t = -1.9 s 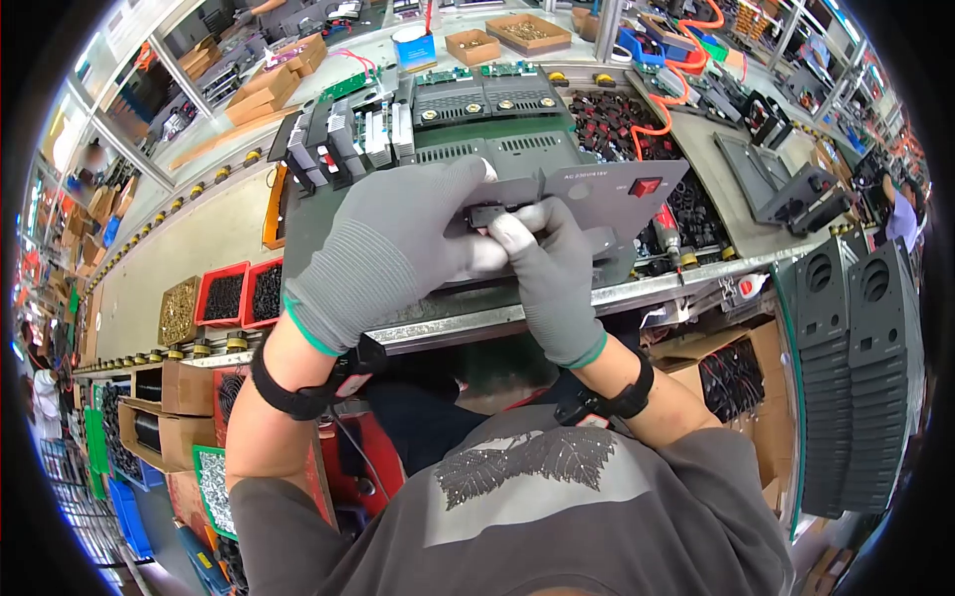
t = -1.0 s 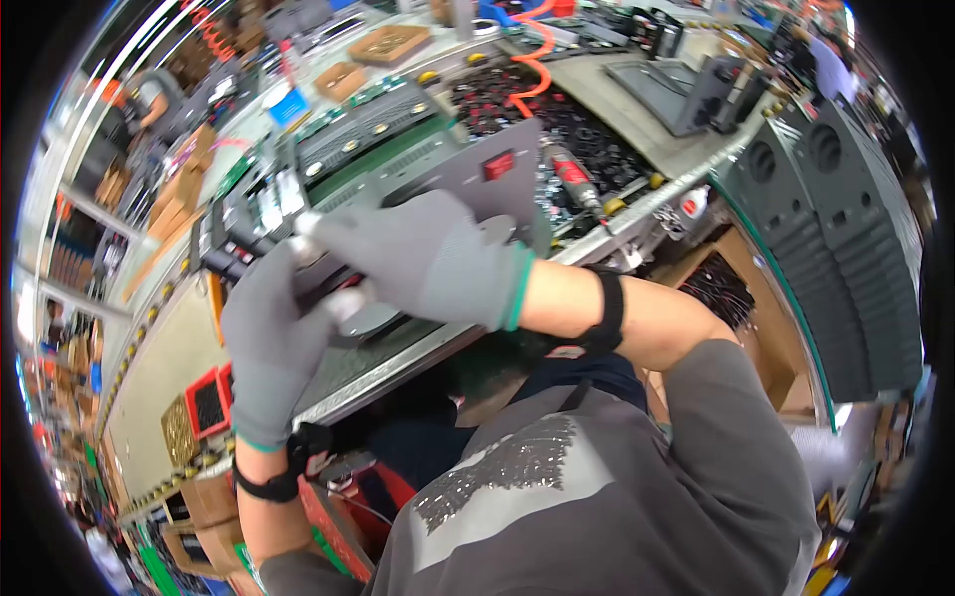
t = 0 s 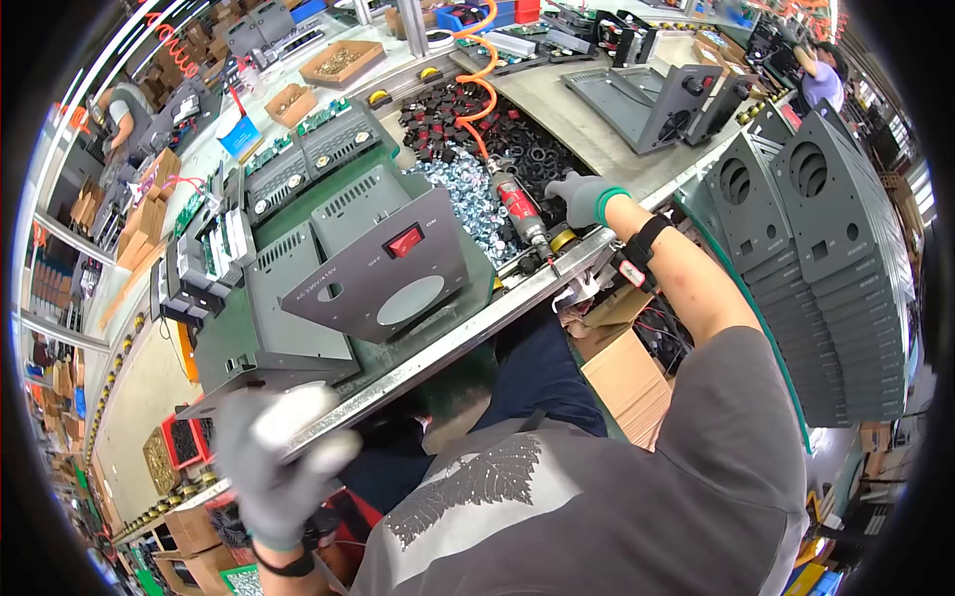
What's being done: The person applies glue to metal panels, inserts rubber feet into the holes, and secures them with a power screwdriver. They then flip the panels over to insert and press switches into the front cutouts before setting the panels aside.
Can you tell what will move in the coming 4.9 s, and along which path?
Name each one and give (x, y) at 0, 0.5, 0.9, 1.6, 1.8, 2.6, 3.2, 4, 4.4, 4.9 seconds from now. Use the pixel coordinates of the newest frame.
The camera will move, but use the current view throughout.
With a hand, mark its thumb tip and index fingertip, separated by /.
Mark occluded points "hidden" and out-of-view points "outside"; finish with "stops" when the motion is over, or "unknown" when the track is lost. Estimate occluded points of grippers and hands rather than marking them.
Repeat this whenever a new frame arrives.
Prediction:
gray bent metal panel: (281, 331) (281, 331) (281, 331) (281, 331) (281, 331) (281, 331) (298, 348) (293, 355) (294, 357) (288, 349)
black plastic cable gland: hidden hidden (521, 276) (399, 388) (367, 409) (221, 443) (212, 430) hidden hidden (205, 440)
black plastic cable gland: hidden hidden (511, 309) hidden hidden (222, 473) (217, 452) hidden hidden hidden
black plastic ring nut: hidden hidden hidden (485, 138) (392, 206) (301, 251) hidden hidden hidden hidden
left hand: (350, 439)/(309, 396) (514, 222)/(553, 237) (504, 247)/(534, 249) (397, 390)/(411, 384) (373, 421)/(370, 398) (229, 451)/(202, 438) (228, 425)/(201, 418) (201, 431)/(199, 413) (223, 439)/(200, 420) (209, 436)/(192, 424)
right hand: (577, 218)/(552, 195) (558, 229)/(541, 201) (535, 160)/(522, 156) (482, 137)/(477, 135) (396, 201)/(386, 194) (306, 126)/(298, 128) (188, 394)/(192, 390) (203, 400)/(197, 401) (201, 399)/(206, 393) (179, 423)/(190, 413)

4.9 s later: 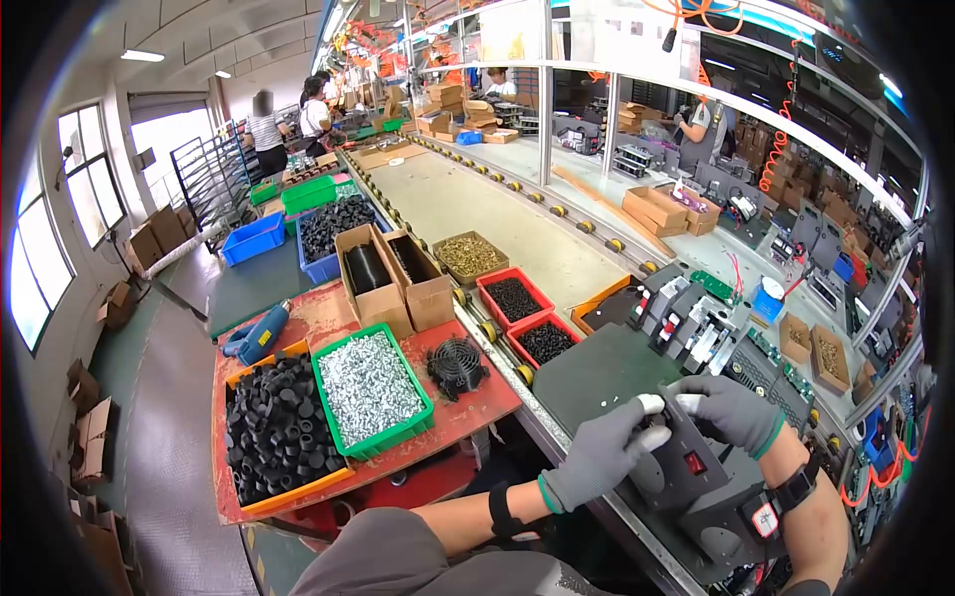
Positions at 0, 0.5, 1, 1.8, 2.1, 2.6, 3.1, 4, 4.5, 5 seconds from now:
gray bent metal panel: (680, 459) (680, 459) (677, 462) (674, 464) (675, 463) (676, 461) (681, 462) (669, 460) (661, 457) (672, 453)
black plastic cable gland: (649, 423) (646, 426) (642, 419) (651, 421) (653, 426) (642, 416) (653, 426) (646, 415) (632, 409) (644, 412)
left hand: (660, 434)/(659, 408) (660, 433)/(659, 409) (667, 423)/(660, 409) (657, 431)/(646, 411) (662, 436)/(666, 415) (657, 414)/(653, 409) (661, 438)/(664, 417) (646, 426)/(649, 399) (636, 414)/(632, 395) (649, 425)/(643, 396)

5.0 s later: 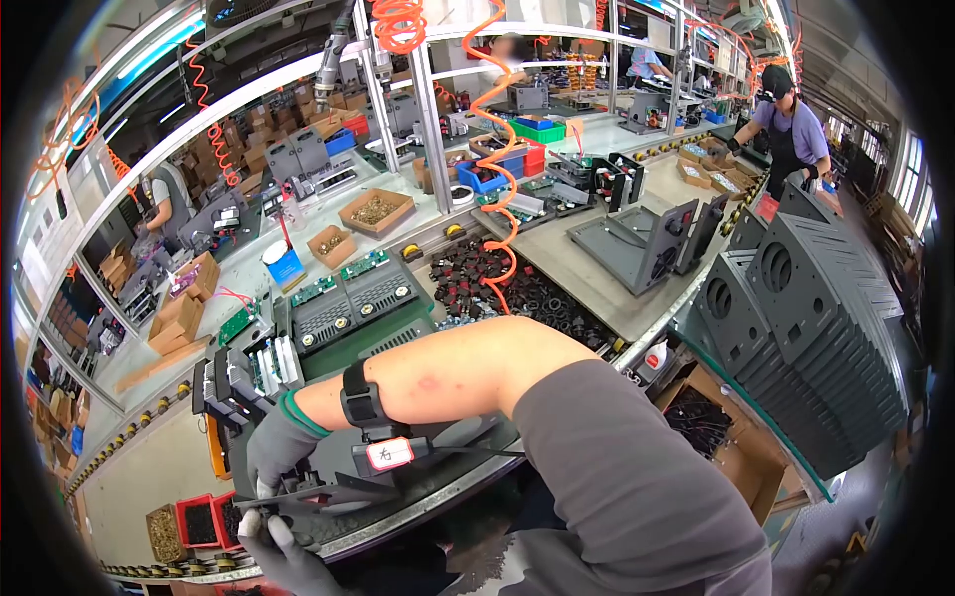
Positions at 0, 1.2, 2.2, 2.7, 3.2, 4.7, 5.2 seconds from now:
gray bent metal panel: (425, 438) (425, 438) (425, 438) (425, 438) (425, 438) (431, 402) (422, 425)
black plastic cable gland: hidden hidden hidden hidden (368, 468) (396, 443) (396, 435)
left hand: (273, 520)/(251, 509) (285, 520)/(259, 506) (291, 529)/(281, 518) (182, 545)/(222, 507) (370, 490)/(352, 440) (422, 433)/(392, 419) (418, 442)/(379, 425)
right hand: (262, 503)/(275, 492) (264, 502)/(281, 496) (261, 492)/(261, 485) (306, 590)/(253, 567) (412, 419)/(394, 364) (404, 401)/(380, 402) (396, 419)/(373, 416)

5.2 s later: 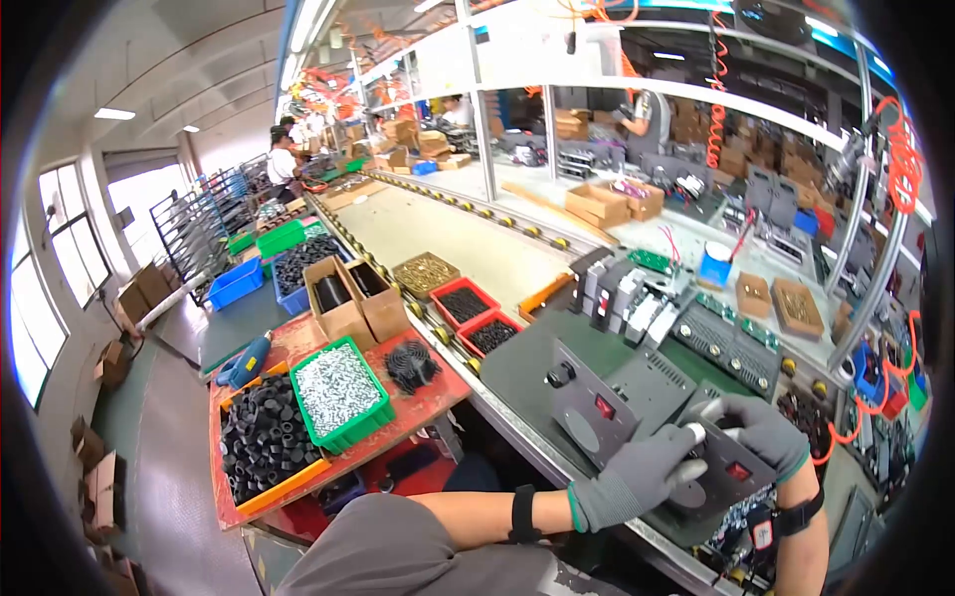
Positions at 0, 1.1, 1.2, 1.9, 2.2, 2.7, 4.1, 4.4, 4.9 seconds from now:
red rocker switch: (604, 407) (604, 407) (604, 407) (604, 407) (604, 407) (604, 407) (604, 407) (594, 405) (620, 429)
black plastic cable gland: (560, 375) (560, 375) (560, 375) (560, 375) (560, 375) (560, 375) (560, 375) (555, 373) (570, 397)
left hand: (696, 469)/(698, 432) (694, 489)/(714, 454) (680, 480)/(699, 441) (676, 486)/(698, 452) (680, 481)/(701, 447) (690, 486)/(709, 457) (601, 475)/(631, 467) (589, 465)/(590, 450) (620, 480)/(615, 473)
right hand: (712, 443)/(700, 424) (717, 434)/(701, 421) (713, 439)/(698, 428) (711, 433)/(696, 432) (714, 435)/(700, 431) (714, 433)/(699, 431) (747, 455)/(747, 430) (730, 483)/(741, 457) (739, 489)/(751, 465)

